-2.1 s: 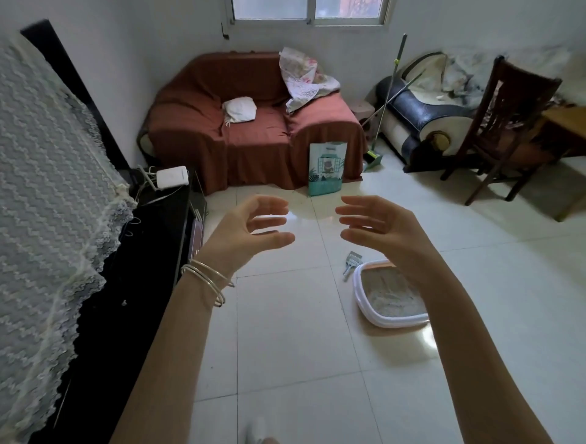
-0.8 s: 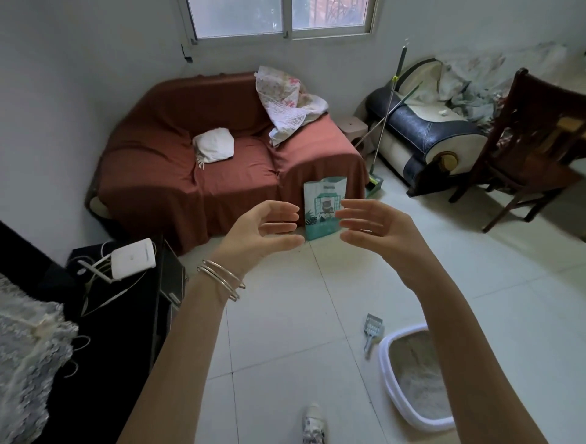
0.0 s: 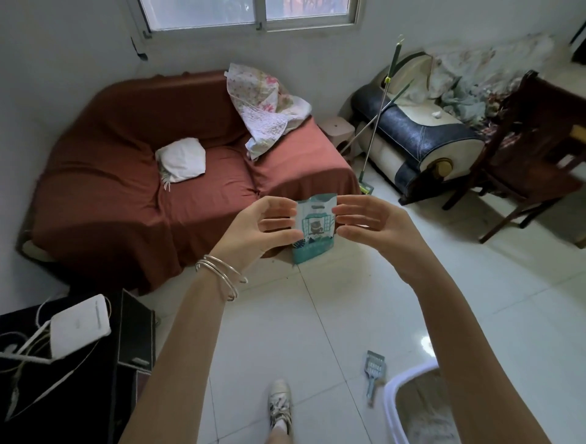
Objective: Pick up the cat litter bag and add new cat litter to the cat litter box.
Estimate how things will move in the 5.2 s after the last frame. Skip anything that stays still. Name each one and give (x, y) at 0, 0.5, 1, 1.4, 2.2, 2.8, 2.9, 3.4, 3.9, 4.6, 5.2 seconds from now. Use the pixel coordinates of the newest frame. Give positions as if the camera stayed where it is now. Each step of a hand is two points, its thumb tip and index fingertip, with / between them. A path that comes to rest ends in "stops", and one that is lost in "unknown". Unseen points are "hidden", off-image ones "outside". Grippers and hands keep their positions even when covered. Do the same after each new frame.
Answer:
teal and white cat litter bag: (315, 229) (315, 229) (315, 229) (315, 229) (315, 229) (319, 222) (319, 225) (322, 228) (326, 234) (343, 209) (348, 243)
left hand: (302, 235)/(298, 207) (277, 160)/(277, 143) (290, 128)/(290, 118) (298, 123)/(298, 118) (305, 158)/(305, 157) (314, 197)/(313, 196) (312, 200)/(311, 199) (319, 201)/(318, 202) (329, 200)/(329, 200) (351, 163)/(352, 163) (371, 187)/(374, 185)
right hand: (338, 232)/(337, 201) (297, 156)/(300, 138) (313, 128)/(315, 114) (314, 125)/(316, 115) (316, 158)/(318, 155) (314, 201)/(318, 200) (313, 201)/(317, 201) (322, 206)/(327, 201) (333, 209)/(338, 209) (355, 173)/(359, 170) (369, 204)/(378, 211)

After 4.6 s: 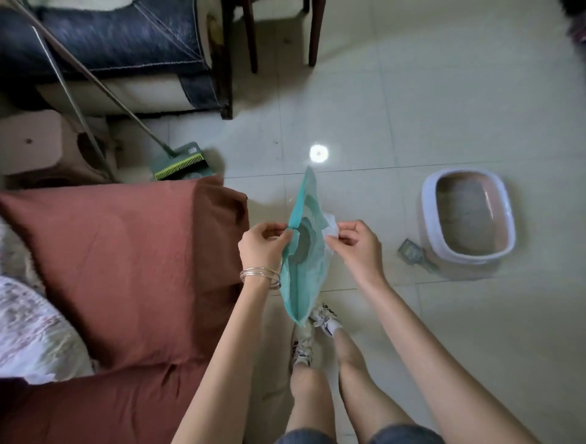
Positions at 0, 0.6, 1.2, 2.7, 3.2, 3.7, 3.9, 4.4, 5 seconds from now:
teal and white cat litter bag: (305, 247) (413, 288) (546, 345) (506, 259) (487, 237) (503, 232) (519, 234) (511, 225) (504, 229)
left hand: (290, 230)/(287, 227) (486, 274)/(489, 268) outside (558, 244)/(557, 236) outside/(569, 242) (555, 240)/(558, 238) (553, 241)/(558, 240) (574, 232)/(574, 232) (545, 284)/(530, 274)
right hand: (324, 237)/(334, 232) (531, 302)/(543, 289) outside (585, 259)/(585, 253) (577, 231)/(577, 225) (575, 227)/(575, 219) outside (548, 262)/(555, 259) (552, 255)/(556, 258)

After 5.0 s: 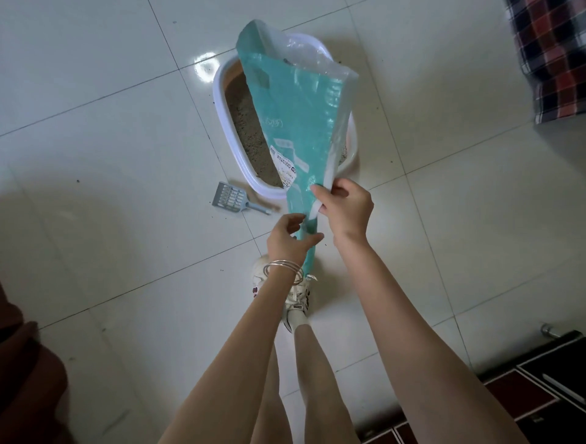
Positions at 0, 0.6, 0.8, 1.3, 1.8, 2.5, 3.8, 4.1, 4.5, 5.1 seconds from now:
teal and white cat litter bag: (302, 137) (308, 160) (301, 177) (301, 162) (301, 155) (291, 166) (285, 158) (291, 159) (301, 157) (315, 156)
left hand: (323, 236)/(306, 220) (307, 234)/(306, 228) (307, 249)/(306, 242) (303, 220)/(300, 217) (300, 216)/(298, 211) (299, 281)/(288, 243) (306, 243)/(301, 238) (303, 230)/(299, 227) (313, 226)/(310, 217) (324, 199)/(322, 197)
right hand: (310, 187)/(317, 191) (315, 181)/(322, 179) (315, 194)/(319, 195) (298, 214)/(303, 201) (283, 254)/(294, 241) (298, 241)/(301, 235) (295, 263)/(303, 250) (296, 249)/(305, 240) (307, 231)/(315, 232) (314, 210)/(324, 214)

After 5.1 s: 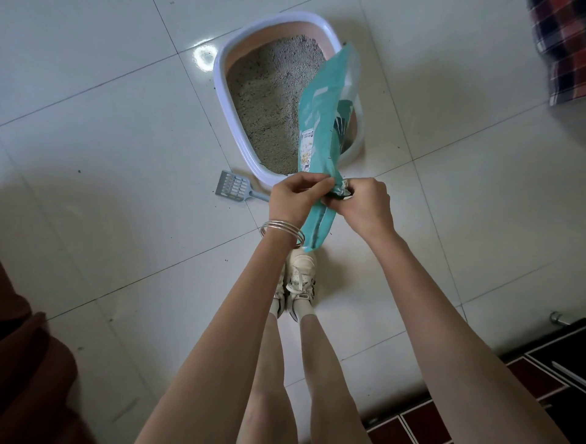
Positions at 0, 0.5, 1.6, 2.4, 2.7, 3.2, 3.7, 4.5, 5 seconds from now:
teal and white cat litter bag: (322, 137) (306, 131) (295, 149) (297, 167) (300, 177) (301, 177) (296, 203) (293, 215) (294, 202)
left hand: (332, 183)/(330, 180) (313, 175)/(310, 173) (293, 208)/(294, 196) (303, 217)/(303, 211) (308, 196)/(296, 191) (301, 197)/(294, 190) (295, 223)/(295, 221) (303, 174)/(294, 163) (290, 186)/(295, 163)
right hand: (321, 195)/(332, 198) (304, 186)/(313, 184) (308, 260)/(298, 243) (304, 207)/(303, 201) (302, 230)/(300, 224) (302, 232)/(299, 228) (297, 186)/(309, 180) (299, 233)/(306, 231) (305, 174)/(301, 174)

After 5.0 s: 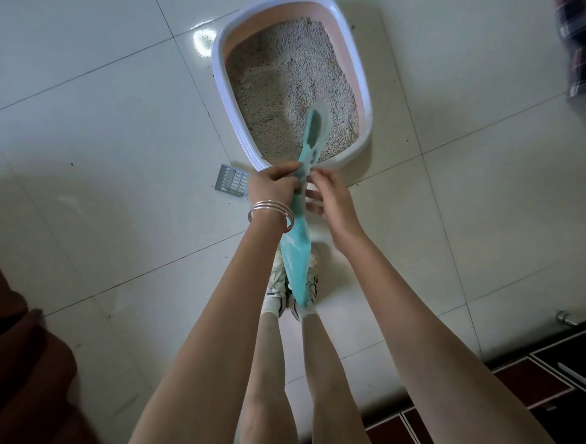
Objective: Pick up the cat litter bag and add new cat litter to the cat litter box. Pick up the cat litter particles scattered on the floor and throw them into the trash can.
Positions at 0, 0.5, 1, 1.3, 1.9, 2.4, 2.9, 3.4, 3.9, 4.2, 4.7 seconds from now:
teal and white cat litter bag: (300, 211) (302, 202) (291, 205) (287, 205) (203, 247) (95, 318) (78, 376) (55, 397) stops
left hand: (295, 187)/(299, 162) (300, 186)/(303, 181) (306, 194)/(292, 194) (273, 206)/(267, 208) (48, 356)/(25, 378) outside outside outside unknown
right hand: (310, 174)/(307, 174) (300, 176)/(304, 169) (297, 204)/(291, 199) (278, 211)/(278, 212) (71, 350)/(67, 343) outside outside outside unknown

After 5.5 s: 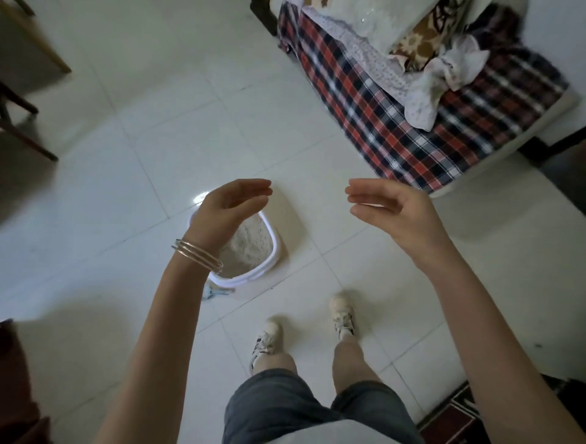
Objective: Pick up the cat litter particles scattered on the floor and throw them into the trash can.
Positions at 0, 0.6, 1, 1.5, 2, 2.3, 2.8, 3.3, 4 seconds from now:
left hand: (265, 200)/(270, 184) (300, 188)/(299, 175) (285, 148)/(284, 136) (266, 120)/(261, 111) (269, 166)/(267, 160) (274, 190)/(272, 187) (270, 202)/(268, 199) (265, 200)/(260, 198) (264, 198)/(265, 197)
right hand: (351, 209)/(348, 183) (371, 162)/(364, 145) (344, 115)/(336, 98) (295, 76)/(284, 70) (273, 144)/(268, 142) (270, 178)/(266, 176) (269, 194)/(266, 192) stops

